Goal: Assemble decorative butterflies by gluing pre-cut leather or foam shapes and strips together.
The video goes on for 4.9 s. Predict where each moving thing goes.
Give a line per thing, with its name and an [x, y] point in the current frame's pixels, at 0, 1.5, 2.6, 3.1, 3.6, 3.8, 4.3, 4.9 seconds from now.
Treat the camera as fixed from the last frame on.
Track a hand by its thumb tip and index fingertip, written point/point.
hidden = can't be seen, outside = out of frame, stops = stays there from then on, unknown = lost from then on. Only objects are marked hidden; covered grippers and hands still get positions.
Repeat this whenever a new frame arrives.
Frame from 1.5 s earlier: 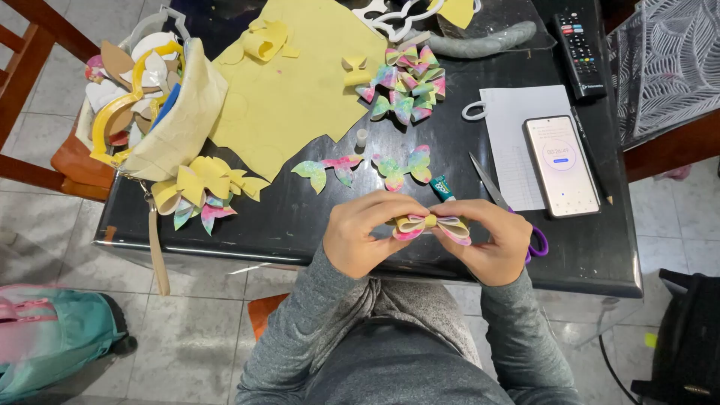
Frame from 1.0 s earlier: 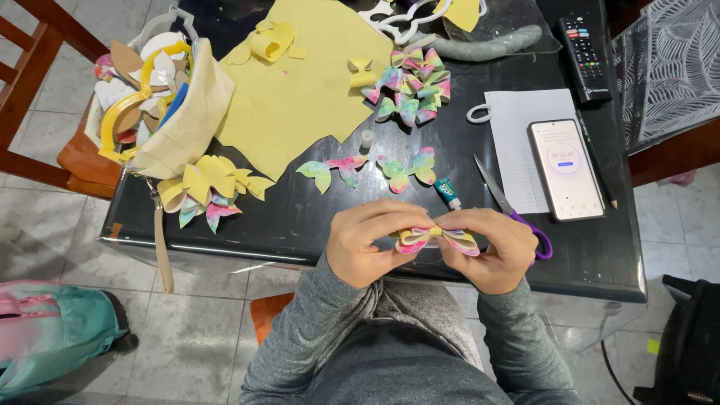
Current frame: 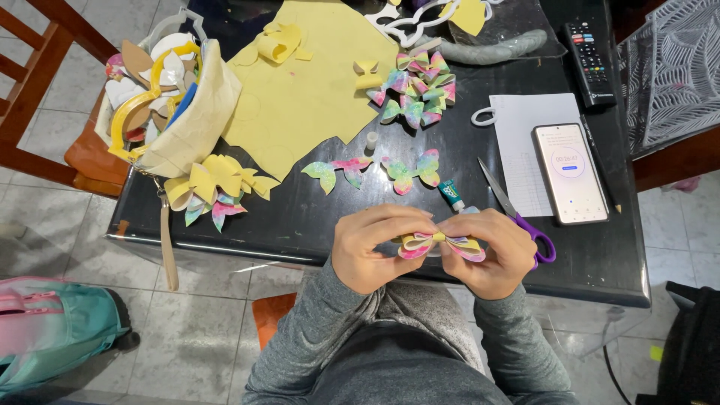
layered pastel butterfly bow with hair tie: [439, 240] [438, 239] [439, 240] [451, 237] [450, 206] [441, 200] [511, 108] [503, 101]
left hand: [431, 240]/[436, 229] [431, 239]/[432, 233] [427, 238]/[434, 233] [442, 254]/[449, 244] [397, 210]/[381, 163] [430, 210]/[422, 176] [416, 213]/[418, 188] [379, 232]/[382, 219]
right hand: [434, 236]/[443, 232] [436, 232]/[443, 232] [440, 236]/[444, 232] [527, 238]/[445, 194] [469, 207]/[459, 173] [461, 204]/[452, 167] [525, 108]/[524, 94] [533, 102]/[535, 89]

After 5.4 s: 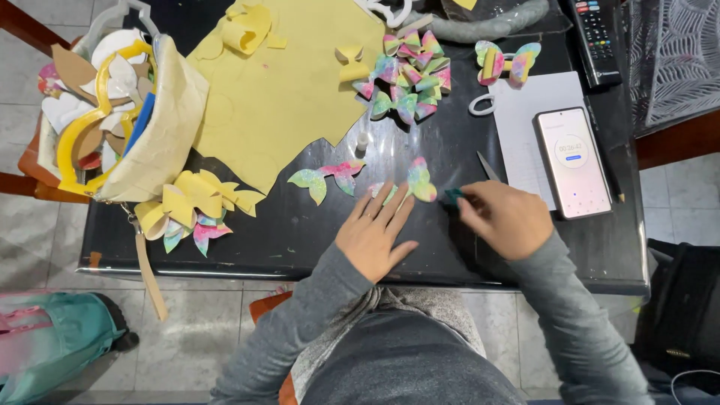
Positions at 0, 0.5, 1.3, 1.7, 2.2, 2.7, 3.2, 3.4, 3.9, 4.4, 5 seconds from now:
flat pastel butterfly wing cutout: [405, 186] [394, 225] stops
teal glue tube: [452, 197] [462, 206] [421, 212] [415, 210] [414, 210] [415, 210] [416, 210] [420, 209] [422, 209] [445, 192] [440, 187]
left hand: [420, 244]/[414, 197] [407, 285]/[404, 237] [434, 291]/[412, 231] [434, 290]/[413, 229] [435, 289]/[413, 229] [435, 289]/[416, 231] [434, 290]/[415, 232] [435, 289]/[415, 231] [435, 287]/[417, 230] [439, 290]/[422, 231] [365, 284]/[373, 284]
right hand: [455, 199]/[462, 190] [478, 196]/[470, 189] [418, 211]/[423, 210] [413, 210]/[419, 209] [413, 211]/[419, 211] [415, 211]/[421, 211] [418, 211]/[425, 211] [418, 211]/[426, 211] [419, 210]/[426, 209] [447, 182]/[449, 168] [353, 82]/[350, 67]

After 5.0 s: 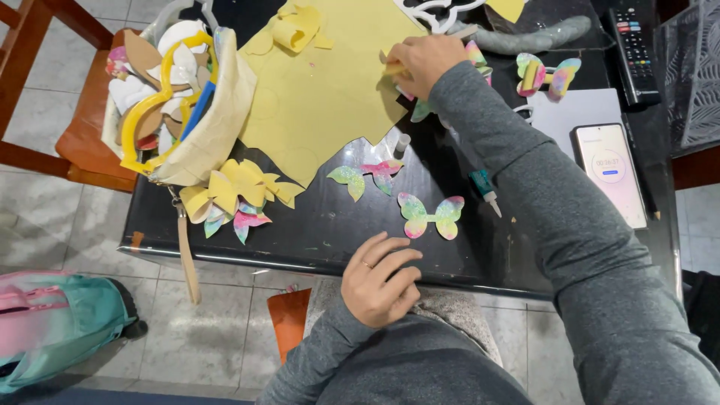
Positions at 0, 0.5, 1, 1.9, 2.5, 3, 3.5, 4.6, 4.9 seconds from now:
yellow looped bow piece: [393, 64] [455, 126] [453, 201] [432, 215] [432, 215] [433, 215] [433, 214] [432, 208] [432, 208]
left hand: [408, 274]/[416, 274] [431, 204]/[402, 159] [442, 197]/[434, 196] [426, 216]/[405, 222] [423, 212]/[401, 221] [421, 203]/[420, 214] [429, 239]/[439, 214] [440, 243]/[437, 210] [437, 244]/[432, 208]
right hand: [395, 75]/[394, 60] [455, 128]/[465, 97] [462, 203]/[471, 176] [445, 217]/[448, 199] [444, 220]/[448, 200] [441, 220]/[441, 218] [451, 229]/[438, 218] [451, 231]/[442, 216] [489, 116]/[487, 99]

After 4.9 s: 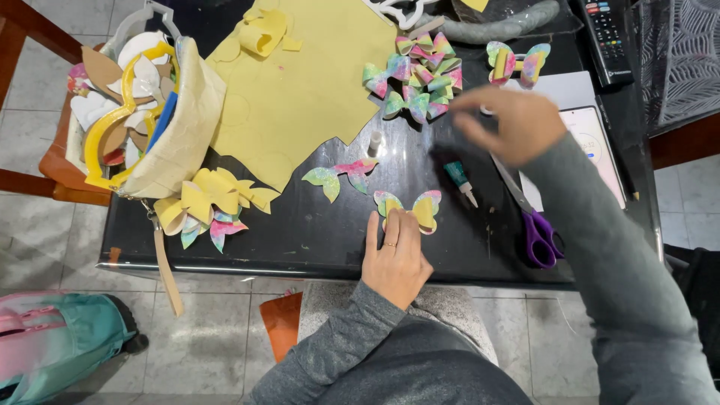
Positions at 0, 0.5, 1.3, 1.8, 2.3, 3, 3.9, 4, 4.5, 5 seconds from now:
teal glue tube: [460, 181] [460, 181] [460, 181] [460, 181] [453, 171] [514, 207] [482, 197] [479, 195] [477, 200] [478, 202]
small pink bow: hidden [436, 60] [453, 99] [415, 176] stops
right hand: [458, 120]/[456, 104] [434, 77]/[446, 56] [462, 122]/[472, 89] [450, 175]/[458, 154] [453, 185]/[464, 168] [511, 202]/[516, 204] [492, 194]/[494, 185] [489, 193]/[491, 182] [486, 197]/[481, 195] [486, 198]/[485, 198]

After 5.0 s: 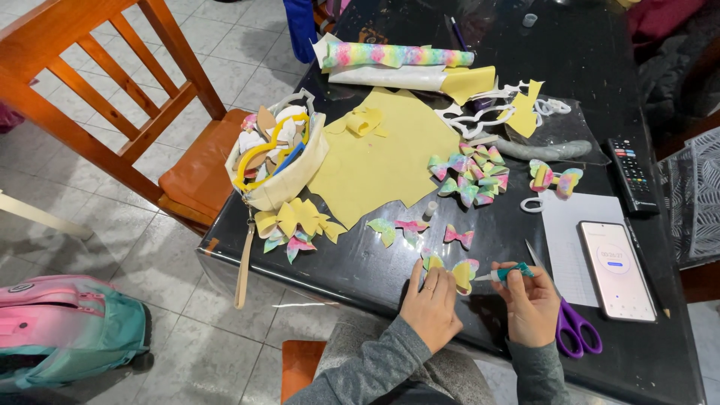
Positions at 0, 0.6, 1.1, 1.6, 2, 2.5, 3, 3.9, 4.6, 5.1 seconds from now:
teal glue tube: [507, 273] [507, 272] [512, 266] [484, 272] [475, 269] [472, 265] [472, 266] [478, 271] [506, 256] [506, 256]
left hand: [455, 312]/[449, 274] [455, 313]/[451, 276] [461, 323]/[456, 285] [462, 329]/[458, 292] [463, 327]/[459, 294] [463, 326]/[459, 290] [463, 325]/[459, 291] [464, 325]/[462, 291] [470, 326]/[468, 294] [433, 279]/[435, 271]
right hand: [514, 274]/[513, 275] [511, 275]/[509, 268] [519, 269]/[521, 262] [478, 278]/[485, 279] [464, 277]/[471, 279] [464, 272]/[470, 277] [464, 275]/[470, 278] [473, 281]/[480, 282] [476, 263]/[478, 242] [467, 269]/[470, 254]

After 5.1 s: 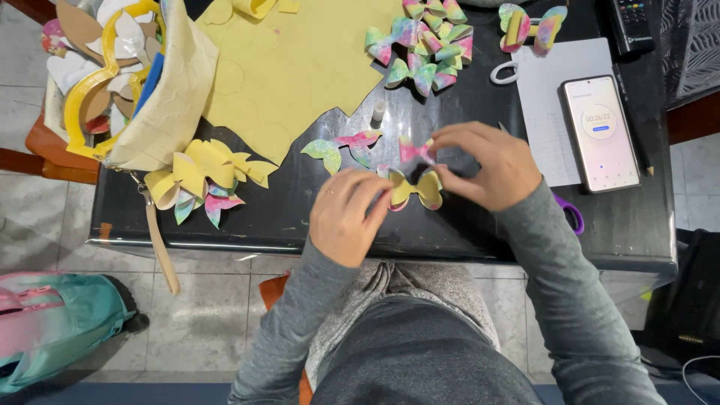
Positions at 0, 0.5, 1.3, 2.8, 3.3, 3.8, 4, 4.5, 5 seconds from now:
small pink bow: [417, 151] [418, 186] [414, 191] stops
left hand: [390, 191]/[390, 182] [407, 197]/[413, 179] [402, 202]/[406, 193] [419, 219]/[416, 190] [414, 222]/[416, 187] [413, 221]/[415, 189] [410, 221]/[416, 188] stops
right hand: [430, 168]/[432, 149] [431, 199]/[428, 184] [429, 202]/[425, 189] [428, 207]/[424, 195] [454, 196]/[448, 184] [480, 220]/[472, 217] [500, 231]/[492, 228] [538, 209]/[527, 199] [485, 29]/[485, 22]

